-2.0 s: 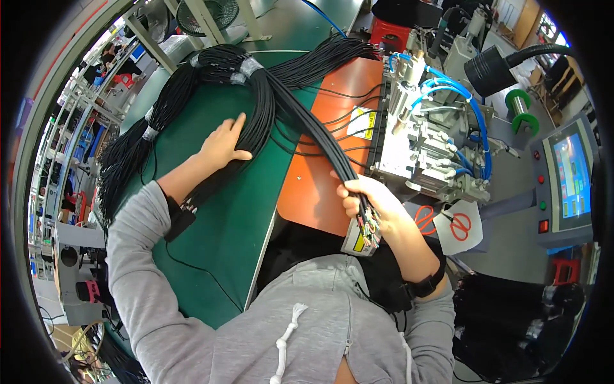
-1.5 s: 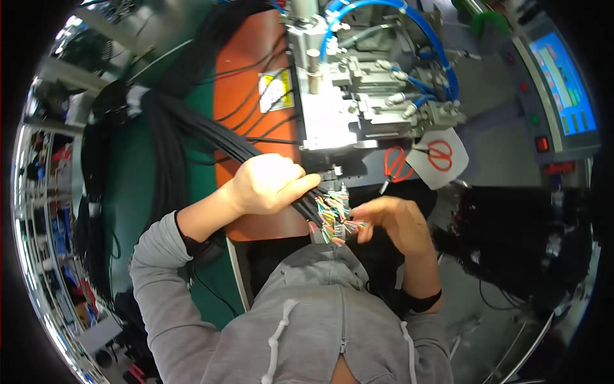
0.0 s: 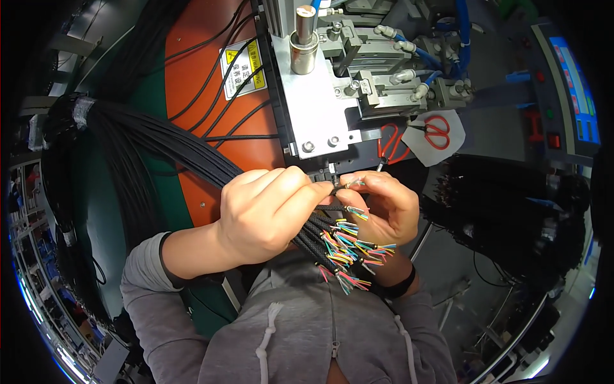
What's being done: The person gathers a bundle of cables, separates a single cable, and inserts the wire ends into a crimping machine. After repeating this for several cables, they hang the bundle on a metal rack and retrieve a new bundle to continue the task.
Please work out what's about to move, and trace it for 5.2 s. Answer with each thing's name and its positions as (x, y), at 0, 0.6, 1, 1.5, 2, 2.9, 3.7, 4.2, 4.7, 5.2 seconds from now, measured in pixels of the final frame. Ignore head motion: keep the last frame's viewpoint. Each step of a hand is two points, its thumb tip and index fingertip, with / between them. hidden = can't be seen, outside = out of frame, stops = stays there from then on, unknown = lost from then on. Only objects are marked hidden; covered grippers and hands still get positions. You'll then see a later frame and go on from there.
single black cable with colored wires: (341, 186) (329, 183) (344, 186) (333, 168) (331, 171) (331, 171) hidden hidden hidden hidden
single black cable with colored wires: hidden hidden hidden hidden hidden hidden (335, 202) (336, 181) (336, 182) (328, 176)
left hand: (321, 200)/(322, 184) (311, 198)/(310, 202) (313, 205)/(328, 188) (313, 196)/(332, 173) (310, 201)/(331, 172) (312, 191)/(326, 174) (308, 196)/(314, 183) (320, 196)/(316, 183) (320, 200)/(318, 186) (311, 197)/(312, 192)
right hand: (329, 192)/(361, 172) (339, 183)/(350, 184) (349, 189)/(357, 187) (346, 167)/(348, 167) (342, 171)/(345, 171) (343, 168)/(347, 169) (339, 204)/(343, 193) (328, 184)/(342, 170) (338, 188)/(350, 177) (335, 175)/(351, 179)

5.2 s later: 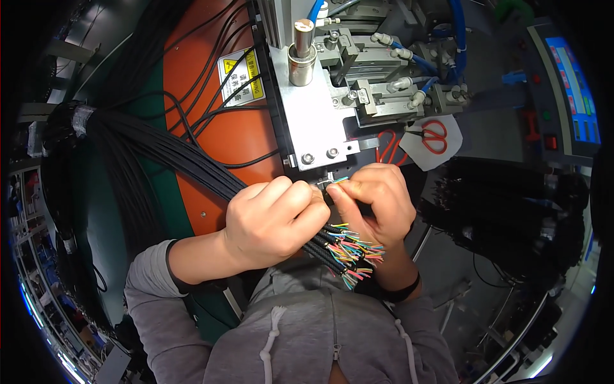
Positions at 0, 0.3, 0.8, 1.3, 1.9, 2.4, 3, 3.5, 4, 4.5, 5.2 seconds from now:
single black cable with colored wires: (326, 185) (339, 193) (331, 177) (330, 177) (322, 173) hidden hidden hidden hidden hidden hidden
single black cable with colored wires: hidden hidden hidden hidden hidden (337, 203) (327, 193) (329, 189) (341, 188) (337, 184) (331, 176)
left hand: (311, 206)/(311, 202) (311, 209)/(324, 190) (310, 206)/(319, 185) (309, 199)/(322, 182) (297, 199)/(300, 188) (318, 210)/(323, 188) (315, 207)/(314, 196) (316, 211)/(319, 192) (312, 207)/(332, 190) (311, 208)/(334, 190) (309, 201)/(317, 183)
right hand: (334, 185)/(349, 189) (345, 198)/(354, 195) (341, 177)/(345, 176) (340, 175)/(344, 174) (342, 177)/(346, 170) (329, 212)/(340, 196) (333, 196)/(343, 188) (335, 195)/(347, 189) (347, 191)/(349, 187) (345, 187)/(348, 182) (339, 175)/(342, 175)

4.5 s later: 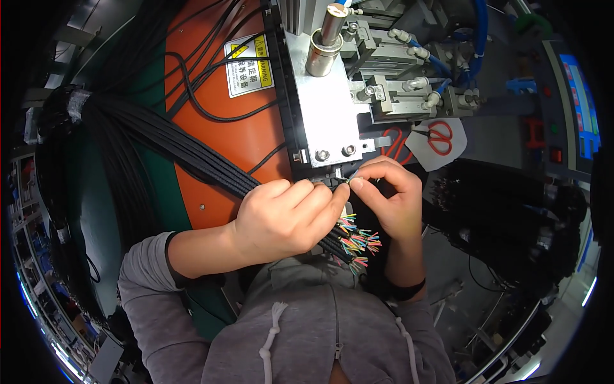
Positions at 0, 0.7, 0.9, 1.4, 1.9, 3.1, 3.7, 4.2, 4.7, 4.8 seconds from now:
single black cable with colored wires: (344, 181) (339, 173) (333, 171) hidden hidden hidden hidden hidden hidden hidden
single black cable with colored wires: hidden hidden hidden (345, 189) (341, 191) (343, 179) (338, 174) (333, 172) hidden hidden
left hand: (317, 205)/(342, 188) (315, 198)/(325, 179) (310, 196)/(322, 181) (325, 203)/(338, 184) (321, 197)/(322, 185) (317, 204)/(329, 184) (315, 201)/(327, 177) (310, 195)/(318, 181) (326, 202)/(340, 184) (326, 202)/(339, 181)
right hand: (352, 185)/(356, 180) (345, 172)/(349, 172) (344, 168)/(348, 167) (339, 207)/(349, 195) (335, 189)/(354, 182) (352, 178)/(355, 178) (349, 171)/(354, 174) (347, 165)/(348, 167) (344, 206)/(349, 194) (346, 203)/(356, 188)

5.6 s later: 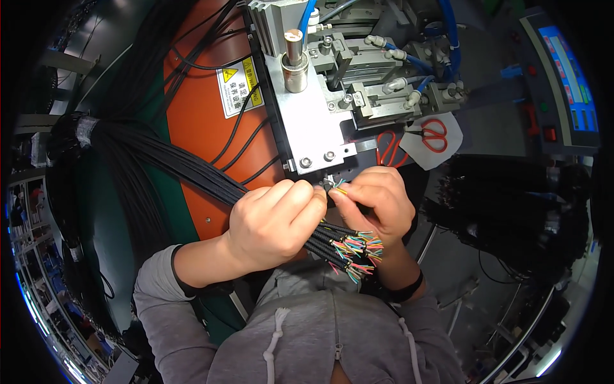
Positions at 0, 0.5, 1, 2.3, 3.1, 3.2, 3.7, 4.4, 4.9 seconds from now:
single black cable with colored wires: hidden hidden hidden (349, 194) (332, 189) (335, 192) (339, 195) (341, 189) (330, 179)
left hand: (315, 207)/(317, 191) (313, 205)/(327, 187) (316, 203)/(331, 183) (330, 211)/(330, 190) (312, 209)/(318, 196) (313, 210)/(319, 193) (313, 211)/(324, 192) (315, 208)/(333, 193) (311, 202)/(330, 182)
right hand: (335, 187)/(348, 185) (345, 187)/(351, 185) (342, 180)/(347, 182) (350, 215)/(353, 197) (343, 189)/(355, 184) (346, 193)/(358, 188) (345, 202)/(355, 195) (348, 192)/(352, 190) (341, 179)/(346, 179)

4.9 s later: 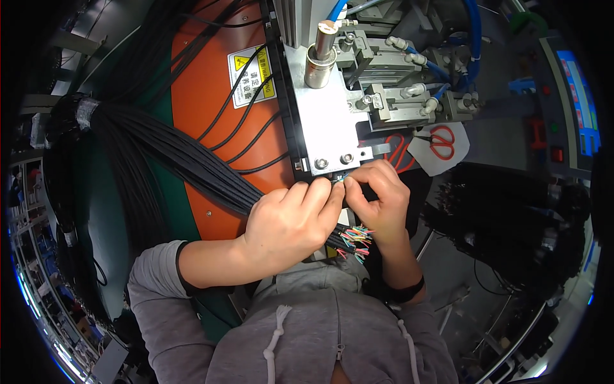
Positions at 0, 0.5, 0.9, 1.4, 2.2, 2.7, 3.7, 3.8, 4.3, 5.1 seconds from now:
single black cable with colored wires: hidden hidden (348, 217) (344, 196) (346, 189) (340, 177) hidden hidden hidden hidden
single black cable with colored wires: hidden hidden hidden hidden hidden hidden (345, 218) (349, 218) (350, 204) (352, 196)
left hand: (318, 202)/(339, 182) (314, 202)/(322, 189) (328, 210)/(332, 191) (327, 205)/(331, 192) (320, 210)/(335, 190) (317, 205)/(342, 183) (307, 203)/(313, 191) (319, 211)/(326, 196) (334, 214)/(334, 197) (318, 211)/(338, 191)
right hand: (350, 179)/(355, 180) (346, 174)/(350, 170) (352, 225)/(356, 214) (341, 198)/(352, 189) (355, 193)/(365, 188) (350, 179)/(355, 178) (357, 209)/(362, 204) (355, 218)/(361, 213) (357, 205)/(371, 194) (362, 199)/(368, 198)

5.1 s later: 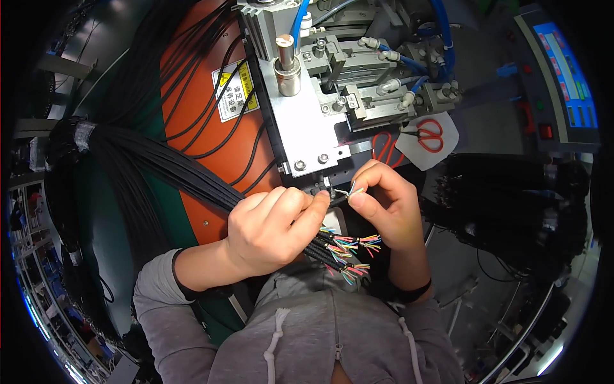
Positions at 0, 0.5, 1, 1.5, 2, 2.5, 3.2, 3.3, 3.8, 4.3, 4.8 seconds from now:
single black cable with colored wires: (339, 195) (327, 179) (325, 181) (321, 181) hidden hidden hidden hidden hidden hidden hidden
single black cable with colored wires: hidden hidden hidden hidden (343, 192) (329, 202) (339, 189) (336, 187) (327, 180) (321, 176) hidden
left hand: (307, 212)/(324, 191) (307, 213)/(329, 184) (308, 206)/(325, 183) (296, 206)/(303, 191) (325, 217)/(332, 195) (320, 212)/(313, 196) (311, 215)/(328, 194) (310, 216)/(330, 194) (307, 208)/(327, 184) (307, 201)/(317, 186) (294, 205)/(297, 187)
right hand: (348, 197)/(355, 196) (339, 178)/(344, 178) (336, 178)/(342, 179) (337, 174)/(341, 170) (347, 205)/(355, 194) (320, 205)/(331, 193) (345, 192)/(352, 192) (344, 183)/(352, 186) (336, 180)/(342, 180) (333, 175)/(338, 173) (331, 199)/(334, 189)

